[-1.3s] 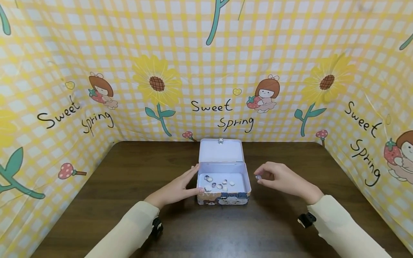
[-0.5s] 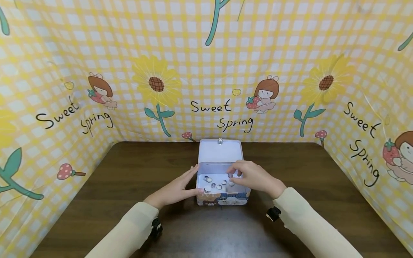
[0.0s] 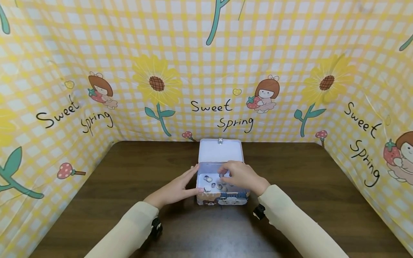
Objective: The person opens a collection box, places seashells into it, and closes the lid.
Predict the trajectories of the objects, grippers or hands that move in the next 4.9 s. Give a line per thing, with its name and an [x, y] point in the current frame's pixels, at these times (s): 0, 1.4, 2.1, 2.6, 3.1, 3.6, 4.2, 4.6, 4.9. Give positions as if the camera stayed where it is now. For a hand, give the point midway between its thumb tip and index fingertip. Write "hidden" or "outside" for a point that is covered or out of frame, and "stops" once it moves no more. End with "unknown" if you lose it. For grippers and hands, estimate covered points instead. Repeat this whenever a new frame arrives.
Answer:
right hand: [213, 176] [223, 168] [236, 158] [236, 153] [235, 154] [235, 153] stops

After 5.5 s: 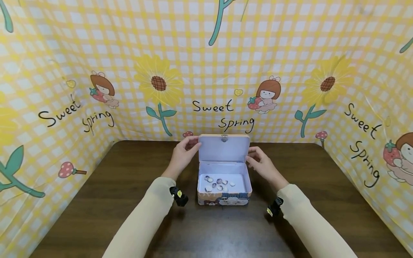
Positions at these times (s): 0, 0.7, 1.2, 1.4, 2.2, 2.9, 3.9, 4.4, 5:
tin box with hinged bear-print lid: [223, 172] [224, 175] [224, 177] [224, 178] [224, 181] stops
left hand: [194, 140] [194, 147] [194, 152] [194, 153] [194, 161] [197, 173] [199, 187] [199, 191] [199, 191]
right hand: [239, 154] [241, 158] [239, 165] [232, 166] [220, 172] [220, 186] [219, 201] [218, 205] [216, 205]

